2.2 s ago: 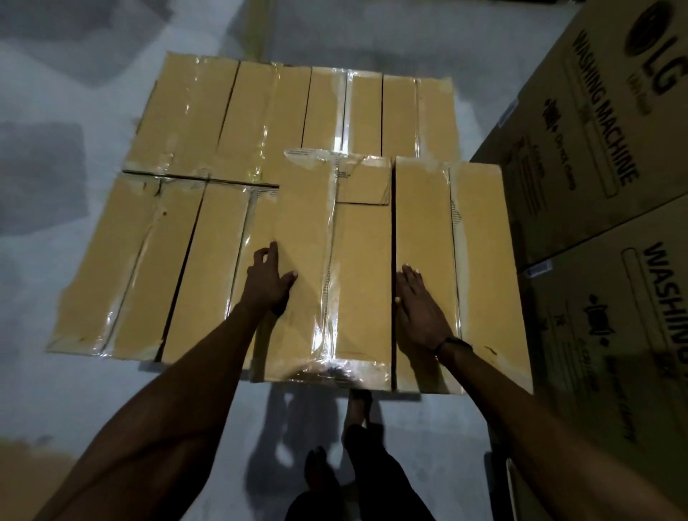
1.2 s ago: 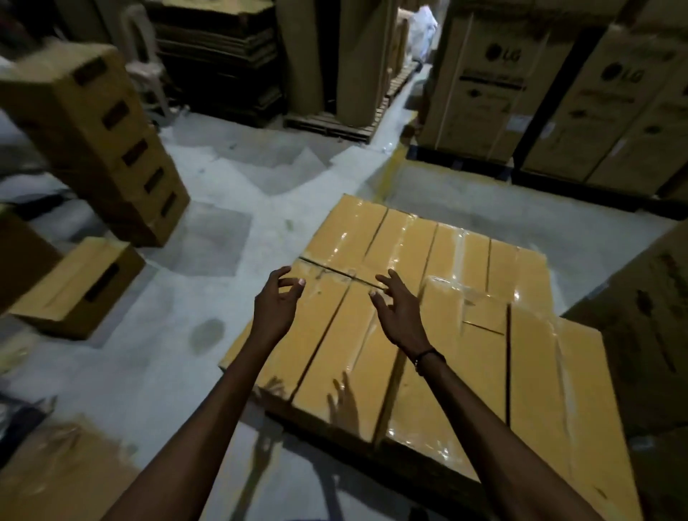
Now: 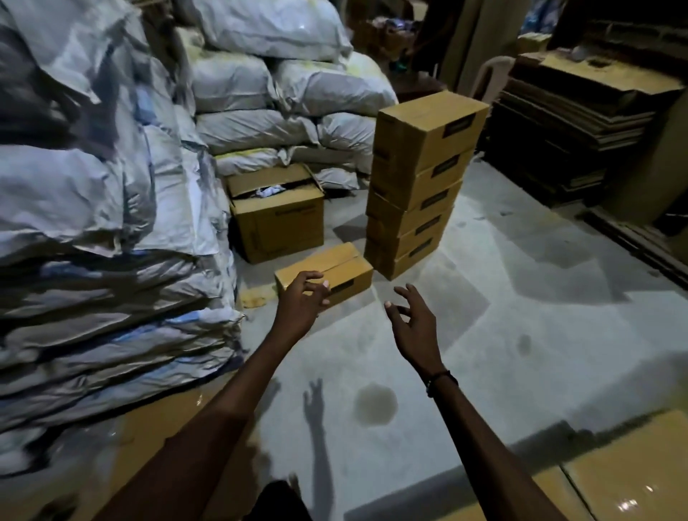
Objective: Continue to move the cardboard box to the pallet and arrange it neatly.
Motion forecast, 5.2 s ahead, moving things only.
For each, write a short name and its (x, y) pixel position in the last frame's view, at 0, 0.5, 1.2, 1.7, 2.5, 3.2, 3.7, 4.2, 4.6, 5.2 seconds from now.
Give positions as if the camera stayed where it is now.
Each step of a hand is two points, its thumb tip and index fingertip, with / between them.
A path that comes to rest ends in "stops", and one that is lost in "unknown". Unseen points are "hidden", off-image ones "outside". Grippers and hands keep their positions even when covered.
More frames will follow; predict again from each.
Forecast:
taped cardboard box with scuffed end: (328, 274) (328, 274) (328, 274) (328, 274) (327, 274) (325, 217) (343, 222) (395, 262) (445, 375) outside
left hand: (324, 282)/(324, 278) (296, 222)/(293, 223) (295, 216)/(293, 207) (300, 258)/(314, 244) (305, 271)/(320, 257) (300, 219)/(310, 193) (309, 220)/(327, 191) (351, 252)/(386, 220) (378, 355)/(440, 317) outside/(579, 507)
right hand: (387, 303)/(393, 289) (337, 245)/(348, 237) (314, 227)/(334, 220) (310, 262)/(334, 254) (311, 281)/(336, 272) (314, 226)/(337, 206) (322, 235)/(357, 212) (362, 272)/(418, 252) (381, 390)/(476, 388) outside

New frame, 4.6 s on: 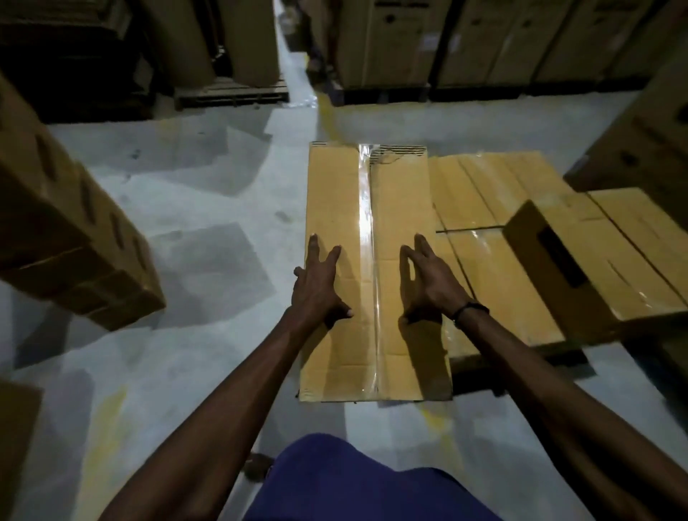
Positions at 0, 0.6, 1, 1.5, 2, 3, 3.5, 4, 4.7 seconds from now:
taped cardboard box with scuffed end: (371, 269) (505, 248) (517, 225) (540, 234) (544, 253) (547, 258) (552, 258) (552, 257) (596, 254)
left hand: (358, 317)/(336, 246) (493, 287)/(473, 223) (507, 260)/(485, 206) (536, 269)/(505, 225) (545, 286)/(511, 250) (543, 288)/(511, 255) (546, 287)/(515, 254) (542, 292)/(516, 261) (558, 303)/(545, 294)
right hand: (394, 323)/(405, 245) (525, 295)/(541, 229) (540, 263)/(549, 209) (567, 269)/(558, 222) (571, 285)/(552, 244) (580, 268)/(574, 253) (582, 266)/(574, 252) (589, 268)/(577, 255) (605, 259)/(589, 251)

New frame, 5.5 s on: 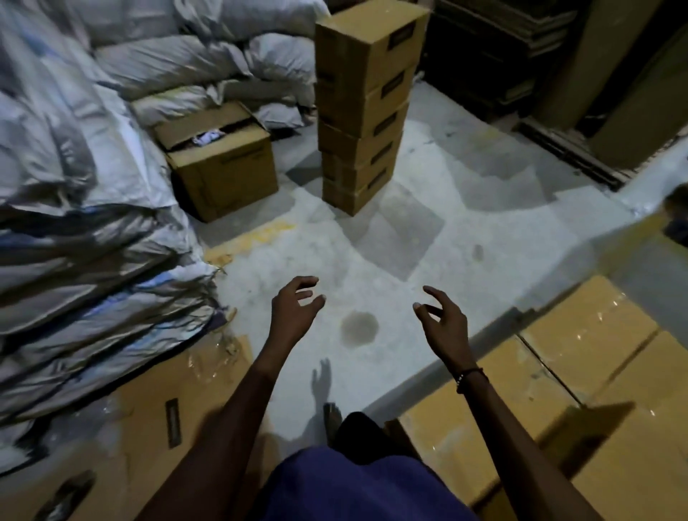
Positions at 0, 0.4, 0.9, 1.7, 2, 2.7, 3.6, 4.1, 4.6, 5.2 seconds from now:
plain taped cardboard box: (372, 38) (372, 38) (372, 38) (372, 38) (372, 38) (369, 38) (367, 61) (334, 149) (342, 216) (433, 310)
left hand: (322, 298)/(318, 284) (299, 187)/(294, 175) (303, 79)/(299, 70) outside (355, 3)/outside (360, 19)/(367, 8) (344, 40)/(377, 31) (309, 112)/(359, 117) (323, 177)/(379, 183) (409, 269)/(479, 269)
right hand: (416, 307)/(421, 290) (379, 175)/(387, 164) (373, 83)/(382, 73) (366, 1)/outside (368, 11)/outside (369, 24)/(391, 18) (340, 42)/(384, 40) (307, 125)/(345, 137) (312, 184)/(350, 213) (403, 286)/(478, 332)

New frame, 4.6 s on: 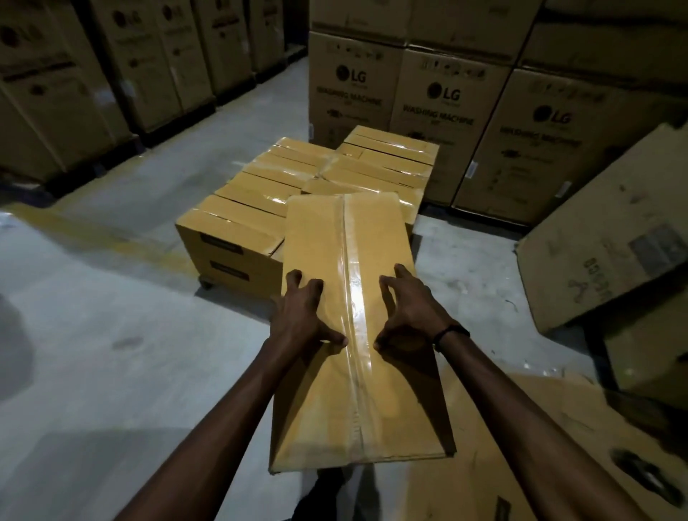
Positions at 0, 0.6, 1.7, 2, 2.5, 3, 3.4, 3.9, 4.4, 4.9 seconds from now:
plain taped cardboard box: (357, 322) (380, 228) (365, 208) (351, 211) (345, 219) (351, 215) (353, 212) (357, 210) (364, 204) (371, 201)
left hand: (351, 343)/(321, 284) (383, 238)/(350, 206) (378, 219)/(338, 215) (365, 224)/(329, 223) (358, 233)/(326, 235) (365, 233)/(333, 234) (366, 232)/(334, 233) (368, 233)/(337, 233) (386, 240)/(358, 243) (388, 240)/(362, 243)
right hand: (372, 344)/(385, 280) (394, 239)/(393, 198) (382, 216)/(352, 195) (370, 220)/(342, 202) (363, 232)/(336, 216) (370, 230)/(343, 215) (366, 218)/(352, 204) (367, 212)/(354, 204) (402, 224)/(381, 215) (415, 230)/(385, 218)

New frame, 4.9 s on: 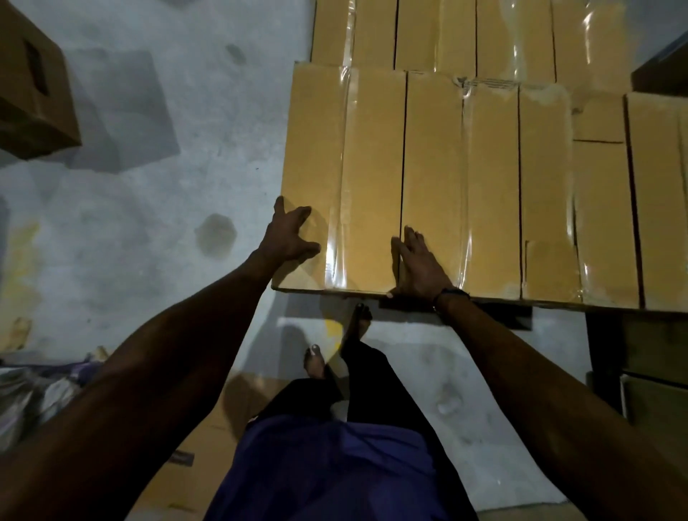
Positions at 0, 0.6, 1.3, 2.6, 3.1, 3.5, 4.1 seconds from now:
plain taped cardboard box: (342, 177) (337, 201) (335, 205) (360, 173) stops
left hand: (322, 251)/(305, 209) (329, 170)/(301, 134) (332, 167)/(308, 128) outside outside outside outside
right hand: (386, 298)/(398, 236) (389, 188)/(409, 153) (394, 184)/(406, 152) (15, 127)/(14, 98) outside outside outside

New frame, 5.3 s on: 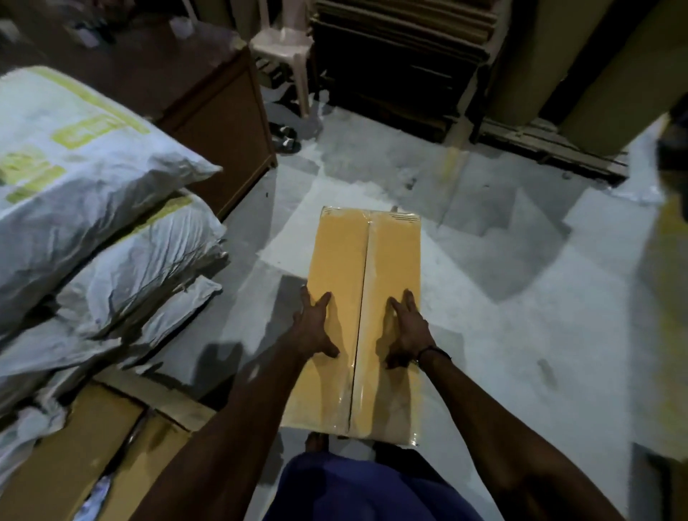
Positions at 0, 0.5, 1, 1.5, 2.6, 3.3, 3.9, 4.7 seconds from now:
cardboard box with shiny taped edges: (360, 320) (434, 326) (642, 421) outside outside outside outside outside
left hand: (340, 358)/(325, 292) (400, 364)/(408, 284) (602, 464)/(643, 368) outside outside outside outside outside
right hand: (378, 367)/(393, 298) (441, 391)/(487, 319) (661, 520)/outside outside outside outside outside outside

